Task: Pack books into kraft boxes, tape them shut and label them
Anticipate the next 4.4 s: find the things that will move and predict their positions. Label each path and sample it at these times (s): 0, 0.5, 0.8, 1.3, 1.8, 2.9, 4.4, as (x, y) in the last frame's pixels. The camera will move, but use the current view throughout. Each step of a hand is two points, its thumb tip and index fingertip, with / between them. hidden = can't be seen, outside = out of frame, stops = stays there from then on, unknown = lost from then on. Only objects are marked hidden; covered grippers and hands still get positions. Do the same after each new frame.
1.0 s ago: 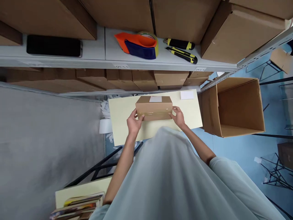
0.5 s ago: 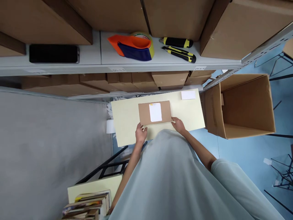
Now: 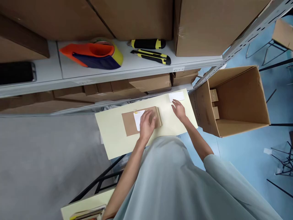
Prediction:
white shipping label: (177, 96) (177, 96) (176, 95) (177, 95) (178, 95) (165, 99) (160, 103)
left hand: (155, 117)/(153, 111) (168, 116)/(168, 112) (171, 114)/(172, 111) (175, 99)/(174, 97) (174, 97)/(174, 97) (159, 96)/(160, 100) (154, 101)/(155, 106)
right hand: (172, 105)/(170, 102) (172, 102)/(169, 102) (172, 101)/(169, 101) (180, 93)/(178, 94) (183, 97)/(184, 98) (171, 99)/(169, 93) (171, 100)/(170, 94)

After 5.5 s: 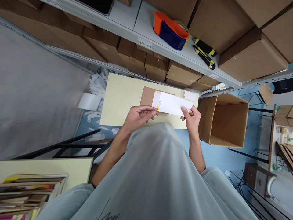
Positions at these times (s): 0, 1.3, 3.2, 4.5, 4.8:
white shipping label: (174, 105) (155, 113) (152, 105) (172, 113) (172, 111)
left hand: (157, 112)/(156, 112) (150, 113)/(150, 115) unknown
right hand: (182, 107)/(182, 110) (157, 111)/(157, 108) (158, 109)/(158, 112) (181, 111)/(178, 111) (181, 114)/(179, 116)

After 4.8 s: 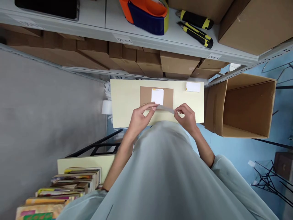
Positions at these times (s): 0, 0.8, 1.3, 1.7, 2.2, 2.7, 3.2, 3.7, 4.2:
white shipping label: (165, 109) (151, 117) (158, 107) (157, 98) stops
left hand: (157, 108)/(157, 107) (154, 116)/(155, 114) (150, 108)/(150, 110) (151, 96)/(152, 98) (152, 97)/(153, 98) (152, 98)/(152, 94) (152, 104)/(152, 94) stops
right hand: (176, 111)/(175, 113) (161, 124)/(159, 128) (163, 106)/(165, 109) (162, 98)/(162, 101) (163, 99)/(162, 101) (163, 99)/(164, 98) (161, 101)/(162, 92) (162, 104)/(162, 95) (158, 101)/(157, 93)

